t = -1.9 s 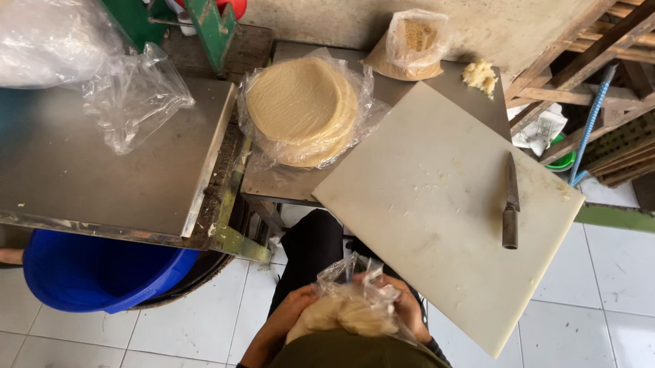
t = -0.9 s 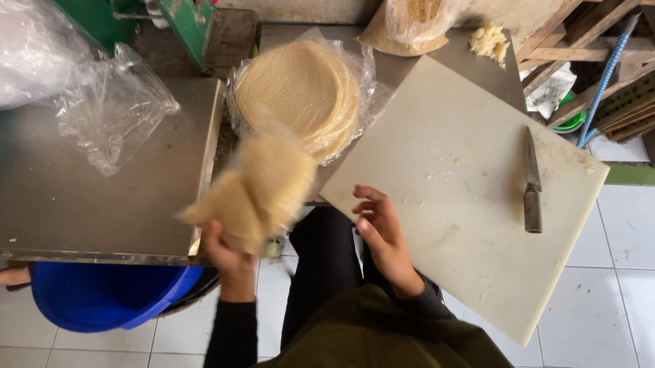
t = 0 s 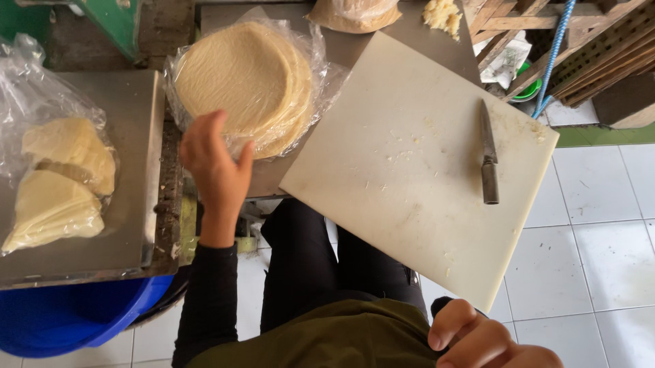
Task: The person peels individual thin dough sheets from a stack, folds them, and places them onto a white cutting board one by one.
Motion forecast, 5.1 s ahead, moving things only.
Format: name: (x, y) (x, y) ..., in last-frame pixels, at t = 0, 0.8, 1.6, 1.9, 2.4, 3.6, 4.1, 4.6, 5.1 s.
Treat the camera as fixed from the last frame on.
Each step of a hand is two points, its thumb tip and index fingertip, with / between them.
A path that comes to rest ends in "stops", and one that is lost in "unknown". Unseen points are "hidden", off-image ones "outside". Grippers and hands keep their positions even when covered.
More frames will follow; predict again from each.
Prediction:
kitchen knife: (489, 153) (489, 153) (420, 79) (436, 99) stops
clear plastic wrapper bag: (239, 80) (254, 76) (304, 88) (370, 145) (377, 281) outside outside outside outside
stack of round dough sheets: (234, 78) (251, 75) (304, 96) (369, 151) (376, 286) outside outside outside outside
left hand: (248, 139)/(218, 114) (306, 104)/(294, 70) (223, 87)/(211, 62) (285, 162)/(284, 138) (315, 254)/(318, 251) (260, 329)/(281, 322) (256, 347)/(279, 320) (256, 365)/(283, 329) (270, 358)/(289, 344)

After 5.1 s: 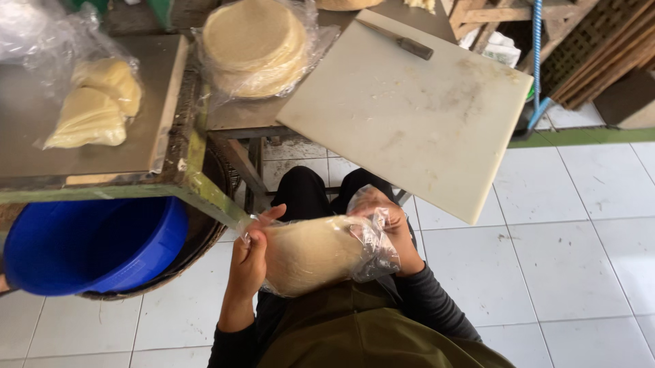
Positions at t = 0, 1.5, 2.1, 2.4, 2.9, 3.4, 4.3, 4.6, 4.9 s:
clear plastic wrapper bag: (322, 250) (296, 234) (283, 201) (311, 185) (292, 196) (287, 227) (304, 203) (281, 219) (258, 230)
stack of round dough sheets: (312, 255) (277, 245) (269, 198) (310, 179) (296, 196) (287, 230) (307, 208) (300, 221) (287, 238)
left hand: (257, 228)/(275, 229) (205, 229)/(221, 213) (206, 235)/(217, 203) (256, 211)/(230, 191) (273, 178)/(246, 161) (249, 192)/(252, 180) (244, 219)/(257, 191) (240, 200)/(246, 186) (228, 206)/(233, 193)
right hand: (351, 234)/(353, 217) (339, 227)/(342, 221) (306, 271)/(302, 226) (333, 227)/(328, 213) (329, 231)/(309, 208) (316, 258)/(296, 245) (350, 231)/(348, 220) (340, 237)/(336, 219) (321, 229)/(323, 224)

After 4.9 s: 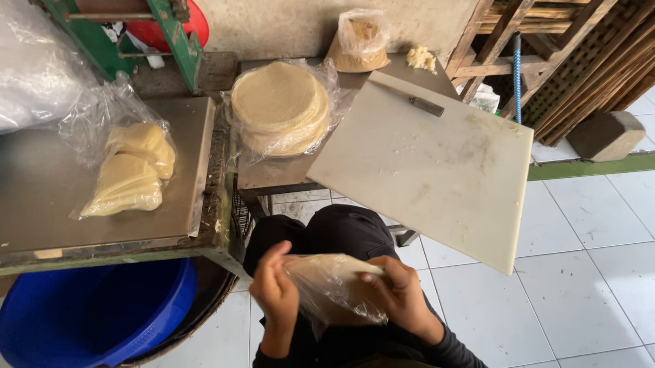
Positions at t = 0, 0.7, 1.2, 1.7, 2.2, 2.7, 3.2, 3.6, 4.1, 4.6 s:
clear plastic wrapper bag: (330, 290) (250, 126) (273, 60) stops
stack of round dough sheets: (336, 286) (562, 176) (464, 159) (373, 121) (355, 111) (330, 116) (339, 113) (350, 112) (370, 99) (366, 115)
left hand: (274, 256)/(279, 243) (189, 115)/(172, 109) (263, 107)/(228, 104) (341, 142)/(372, 135) (326, 132)/(357, 122) (313, 126)/(335, 117) (314, 127)/(341, 118) (307, 114)/(336, 108) (351, 111)/(351, 104) (352, 126)/(352, 123)
right hand: (368, 276)/(368, 269) (611, 216)/(625, 201) (503, 173)/(505, 176) (375, 157)/(381, 130) (363, 154)/(366, 131) (344, 151)/(343, 140) (355, 144)/(353, 140) (380, 146)/(369, 117) (369, 132)/(365, 111) (369, 139)/(368, 128)

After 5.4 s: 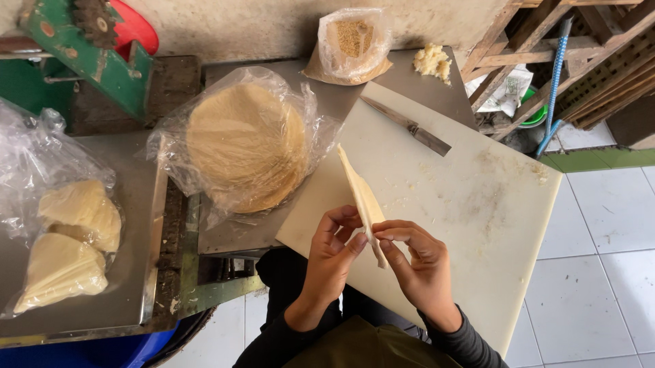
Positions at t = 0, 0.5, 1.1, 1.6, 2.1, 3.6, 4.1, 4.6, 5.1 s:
stack of round dough sheets: (363, 204) (365, 198) (363, 194) (368, 191) (368, 192) (367, 211) (56, 326) (106, 343) (299, 276)
stack of round dough sheets: hidden hidden hidden hidden hidden (471, 216) (601, 227) (290, 105) (268, 122)
left hand: (364, 237)/(358, 212) (359, 233)/(354, 206) (389, 241)/(365, 203) (400, 242)/(375, 202) (391, 230)/(370, 196) (325, 210)/(309, 181) (61, 325)/(13, 336) (99, 362)/outside (255, 282)/(217, 258)
right hand: (382, 243)/(379, 236) (376, 254)/(375, 233) (396, 238)/(391, 224) (401, 230)/(400, 227) (396, 226)/(394, 230) (512, 204)/(501, 196) (639, 241)/(648, 222) (350, 121)/(354, 113) outside

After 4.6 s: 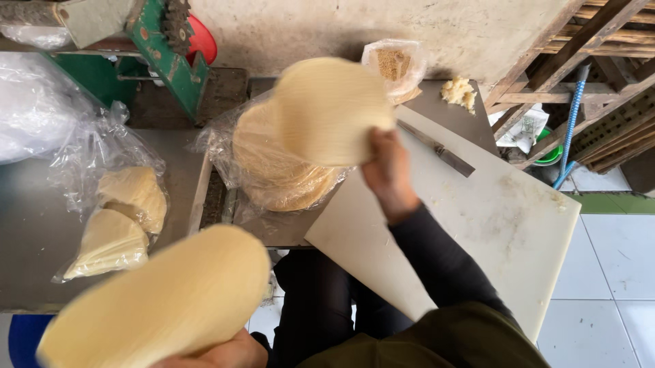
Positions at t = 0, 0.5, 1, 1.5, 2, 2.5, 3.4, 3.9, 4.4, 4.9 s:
stack of round dough sheets: (159, 305) (329, 267) (407, 199) (389, 209) (379, 208) (386, 210) (387, 216) (383, 221) (391, 225) (383, 225)
stack of round dough sheets: (333, 111) (312, 127) stops
left hand: (152, 321)/(95, 339) (289, 268)/(258, 241) (339, 200)/(315, 174) (332, 228)/(380, 208) (363, 225)/(360, 205) (373, 230)/(365, 209) (400, 251)/(393, 222) (384, 234)/(367, 204) (394, 245)/(378, 213) (382, 241)/(377, 212)
right hand: (380, 133)/(384, 126) outside (438, 196)/(427, 187) (370, 254)/(375, 222) (384, 254)/(379, 244) (390, 253)/(388, 224) (425, 230)/(421, 232) (403, 245)/(402, 246) (404, 235)/(409, 232) (396, 245)/(392, 241)

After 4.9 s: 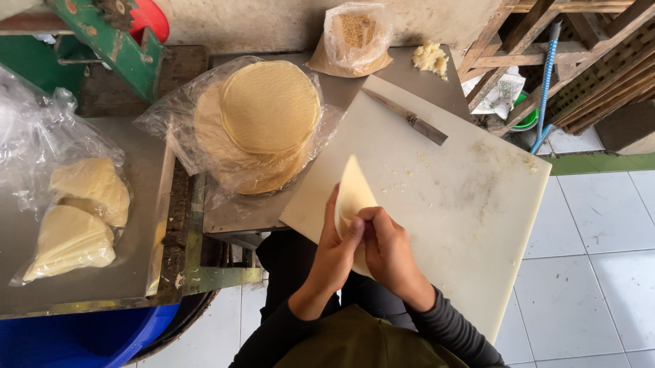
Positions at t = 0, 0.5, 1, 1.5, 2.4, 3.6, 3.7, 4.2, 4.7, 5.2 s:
stack of round dough sheets: (354, 204) (373, 210) (332, 212) (248, 216) (358, 191) (339, 210) (336, 206) (225, 238) (203, 251) (207, 251)
thin round dough sheet: hidden hidden (365, 207) (365, 179) (371, 178) stops
thin round dough sheet: hidden hidden hidden hidden hidden (349, 204) (347, 197) (367, 179) stops
left hand: (353, 220)/(349, 192) (364, 225)/(361, 194) (300, 207)/(316, 190) (197, 222)/(210, 204) (347, 211)/(344, 184) (309, 197)/(295, 173) (297, 199)/(282, 176) (164, 240)/(138, 215) (134, 261)/(102, 240) (162, 243)/(135, 223)
right hand: (368, 224)/(364, 219) (385, 212)/(390, 201) (390, 162)/(391, 165) (391, 146)/(398, 147) (355, 211)/(355, 191) (344, 172)/(352, 174) (351, 157)/(360, 159) (378, 146)/(390, 150) (388, 150)/(398, 154) (394, 153)/(400, 150)

